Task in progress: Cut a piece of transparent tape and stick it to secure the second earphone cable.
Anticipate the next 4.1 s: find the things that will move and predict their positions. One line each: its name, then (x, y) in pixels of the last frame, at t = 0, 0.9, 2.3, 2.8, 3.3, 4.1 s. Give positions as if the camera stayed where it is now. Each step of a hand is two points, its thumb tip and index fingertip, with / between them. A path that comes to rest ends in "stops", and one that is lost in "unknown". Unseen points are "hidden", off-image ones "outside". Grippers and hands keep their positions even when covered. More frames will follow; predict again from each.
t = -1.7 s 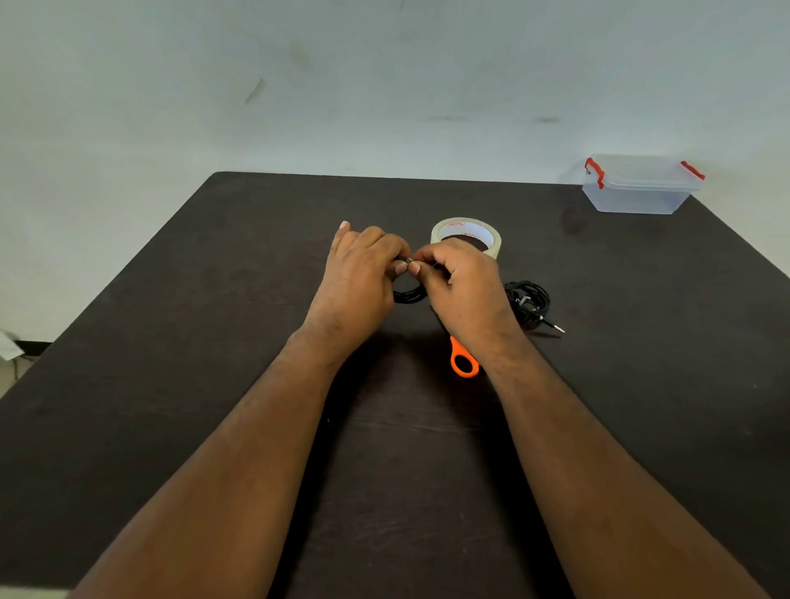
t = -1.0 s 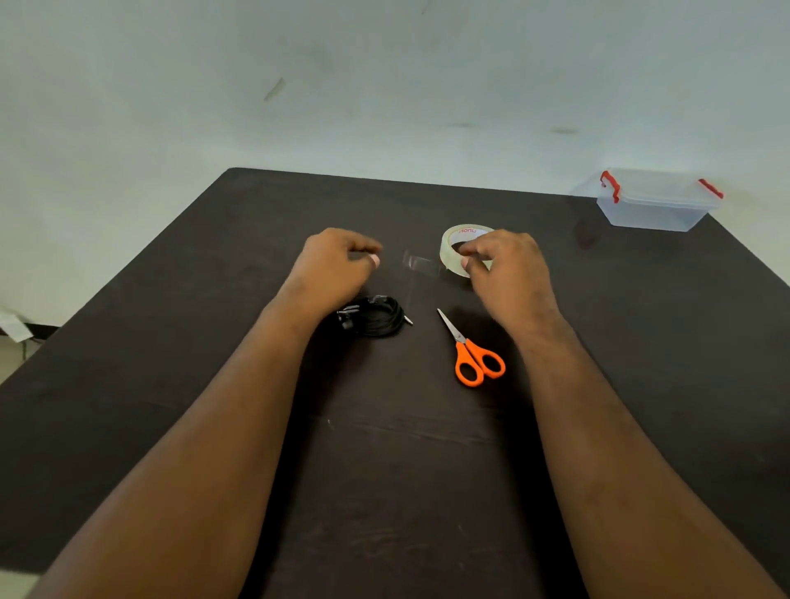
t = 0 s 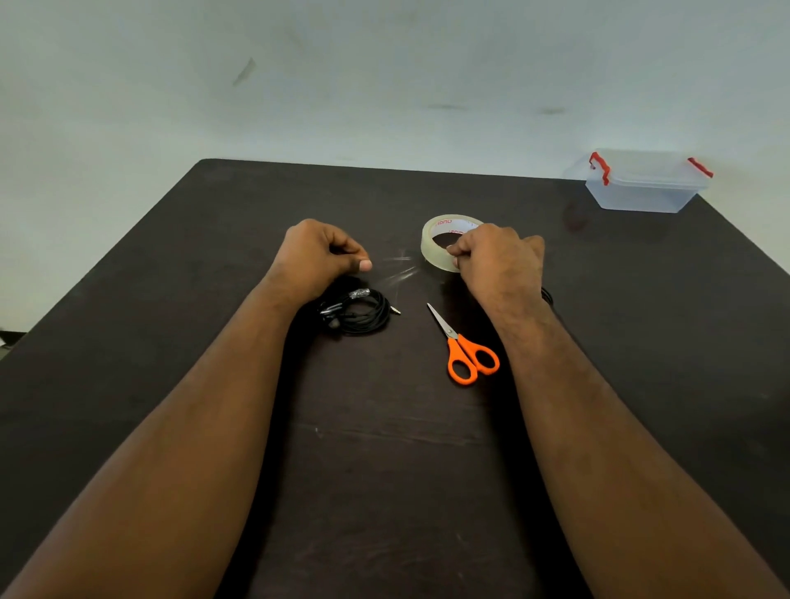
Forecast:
orange-handled scissors: (460, 347) (467, 346) hidden hidden (410, 204) (413, 308)
piece of transparent tape: (393, 264) (384, 260) (369, 260) (370, 258) (355, 225) (350, 230)
left hand: (368, 264)/(365, 259) (351, 262)/(348, 257) (349, 263)/(347, 256) (349, 263)/(347, 254) (333, 235)/(329, 236) (348, 235)/(349, 234)
right hand: (461, 251)/(452, 243) (490, 353)/(497, 346) unknown

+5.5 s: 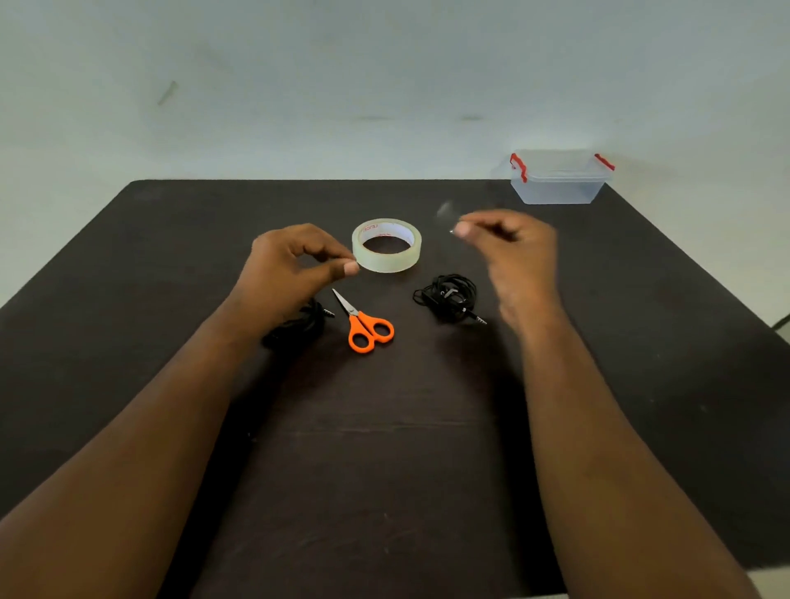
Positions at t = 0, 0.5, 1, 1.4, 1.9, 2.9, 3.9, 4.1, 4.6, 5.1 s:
coiled black earphones: (449, 298) (449, 298) (460, 292) (456, 292) (414, 249) (409, 250) (421, 253) (417, 249) (401, 238) (373, 249)
piece of transparent tape: (448, 216) (483, 219) (467, 249) (474, 246) (445, 226) (443, 218) (442, 229) (446, 225) (430, 223) (409, 233)
left hand: (358, 265)/(356, 259) (432, 304)/(436, 267) (453, 307)/(462, 289) (450, 285)/(451, 279) (400, 228)/(417, 237) (390, 228)/(407, 236) (423, 265)/(420, 252) (393, 250)/(401, 238) (378, 250)/(391, 236) (336, 237)/(355, 233)
right hand: (456, 232)/(460, 221) (487, 228)/(493, 226) (470, 252)/(472, 257) (476, 247)/(476, 254) (444, 237)/(451, 240) (440, 233)/(439, 242) (434, 240)/(428, 241) (436, 234)/(419, 236) (420, 233)/(411, 235) (407, 244)/(405, 251)

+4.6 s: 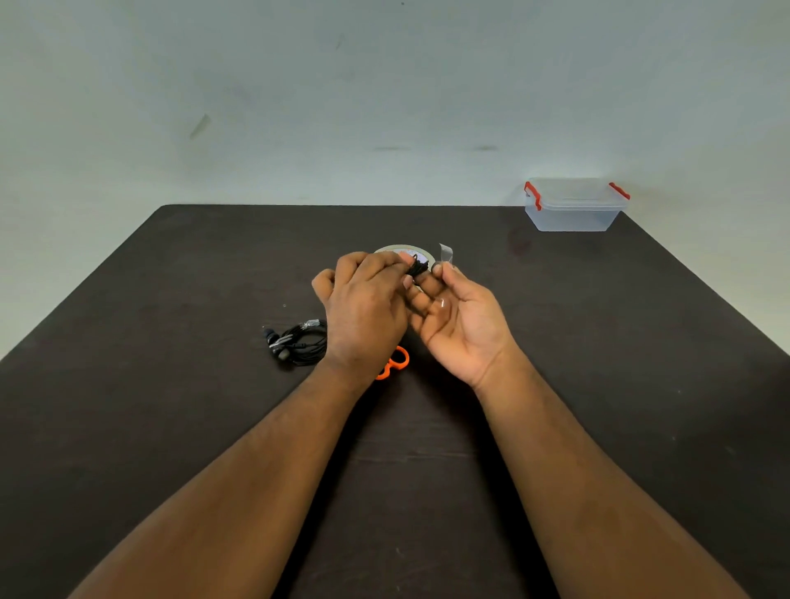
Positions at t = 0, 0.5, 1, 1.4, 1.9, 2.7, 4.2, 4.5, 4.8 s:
coiled black earphones: (416, 267) (388, 277) (415, 272) (417, 267) (426, 272) (413, 280) (411, 298) (425, 310) (427, 309)
piece of transparent tape: (446, 254) (425, 263) (417, 278) (416, 277) (419, 287) (412, 278) (413, 285) (427, 286) (426, 288)
left hand: (394, 278)/(406, 265) (353, 264)/(371, 262) (403, 265)/(412, 255) (405, 262)/(413, 250) (414, 269)/(422, 260) (405, 271)/(407, 273) (407, 276)/(414, 280) (415, 288)/(425, 299) (425, 290)/(436, 292)
right hand: (435, 263)/(427, 266) (422, 273)/(420, 280) (413, 288)/(418, 292) (419, 285)/(422, 289) (422, 284)/(424, 285) (415, 274)/(418, 279) (416, 289)/(413, 257) (427, 271)/(421, 260) (427, 272)/(427, 266)

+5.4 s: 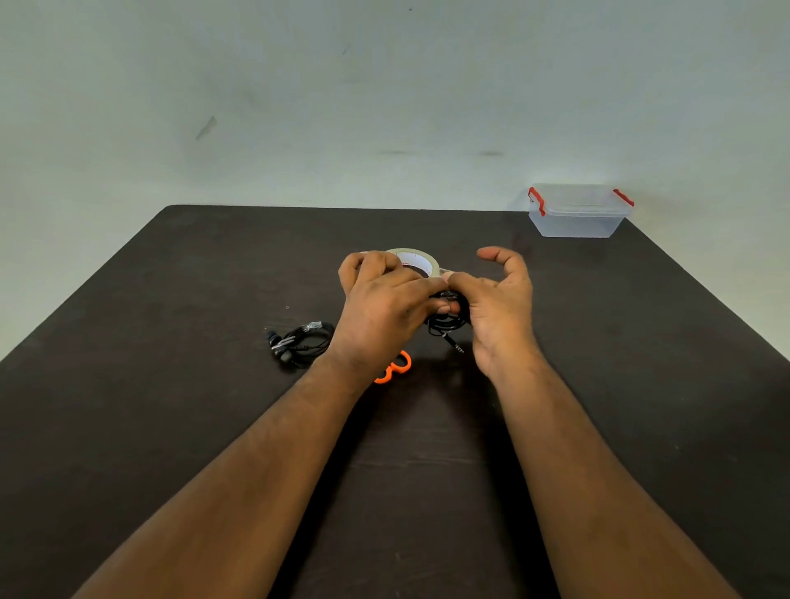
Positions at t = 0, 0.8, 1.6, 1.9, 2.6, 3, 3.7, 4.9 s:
coiled black earphones: (448, 311) (431, 308) (421, 303) (414, 305) (417, 320) (428, 313) (437, 311) (419, 304)
piece of transparent tape: (444, 282) (437, 282) (427, 301) (418, 296) (420, 298) (439, 280) (442, 290) (423, 279)
left hand: (445, 293)/(444, 277) (406, 278)/(426, 274) (421, 284)/(420, 305) (413, 281)/(419, 297) (413, 304)/(422, 295) (422, 279)/(429, 282) (422, 276)/(435, 270) (403, 269)/(411, 271)
right hand: (448, 280)/(477, 254) (439, 274)/(453, 272) (439, 296)/(433, 274) (419, 294)/(415, 273) (418, 302)/(428, 284) (432, 289)/(456, 273) (433, 290)/(445, 279) (428, 285)/(409, 290)

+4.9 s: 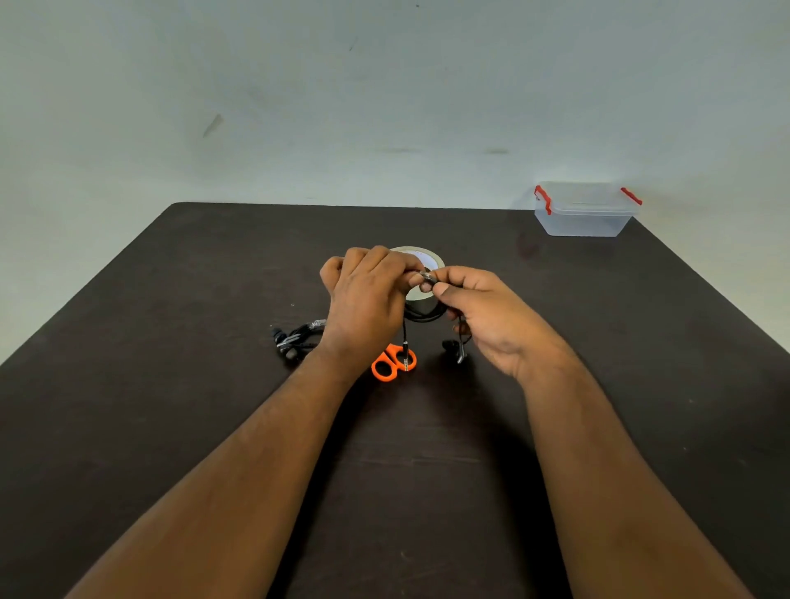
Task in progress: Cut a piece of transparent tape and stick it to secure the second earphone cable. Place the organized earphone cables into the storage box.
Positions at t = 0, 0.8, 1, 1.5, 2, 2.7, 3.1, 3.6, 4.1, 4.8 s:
coiled black earphones: (425, 303) (417, 313) (423, 316) (431, 320) (428, 308) (423, 323) (428, 323) (438, 326) stops
piece of transparent tape: (428, 278) (423, 289) (424, 289) (440, 300) (432, 285) hidden hidden hidden hidden hidden
clear storage box with red latches: (585, 216) (585, 216) (585, 216) (585, 216) (585, 216) (585, 216) (585, 216) (585, 216) (590, 212) (568, 217)
left hand: (408, 267)/(416, 269) (414, 275)/(417, 296) (418, 280)/(420, 297) (433, 293)/(434, 291) (425, 279)/(430, 274) (413, 302)/(423, 298) (400, 297)/(411, 292) (464, 262)/(469, 251) (531, 279)/(501, 259) (511, 233)/(508, 221)
right hand: (434, 284)/(414, 288) (409, 302)/(422, 292) (417, 295)/(423, 290) (429, 286)/(438, 295) (434, 294)/(439, 282) (421, 309)/(420, 301) (433, 304)/(439, 314) (490, 266)/(500, 282) (559, 225)/(556, 189) (536, 231)/(536, 192)

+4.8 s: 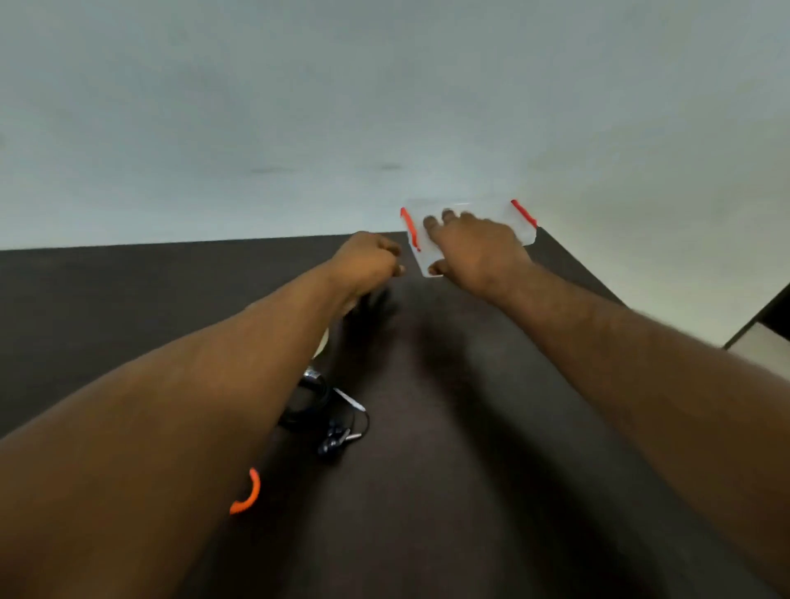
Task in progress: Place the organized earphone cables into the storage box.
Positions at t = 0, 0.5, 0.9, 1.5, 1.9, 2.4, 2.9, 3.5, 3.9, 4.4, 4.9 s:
coiled black earphones: (64, 487) (64, 487) (64, 487) (64, 487) (64, 487) (64, 487) (113, 473) outside hidden outside outside
coiled black earphones: (316, 405) (316, 405) (316, 405) (316, 405) (316, 405) (316, 405) (303, 396) (68, 383) hidden outside outside
clear storage box with red latches: (469, 245) outside outside outside stops
clear plastic box lid: (469, 222) hidden hidden hidden outside outside stops
left hand: (406, 268)/(405, 251) outside outside outside (212, 539)/outside (251, 482)/(218, 503) (115, 445)/(118, 429) outside unknown
right hand: (436, 262)/(432, 216) outside outside unknown

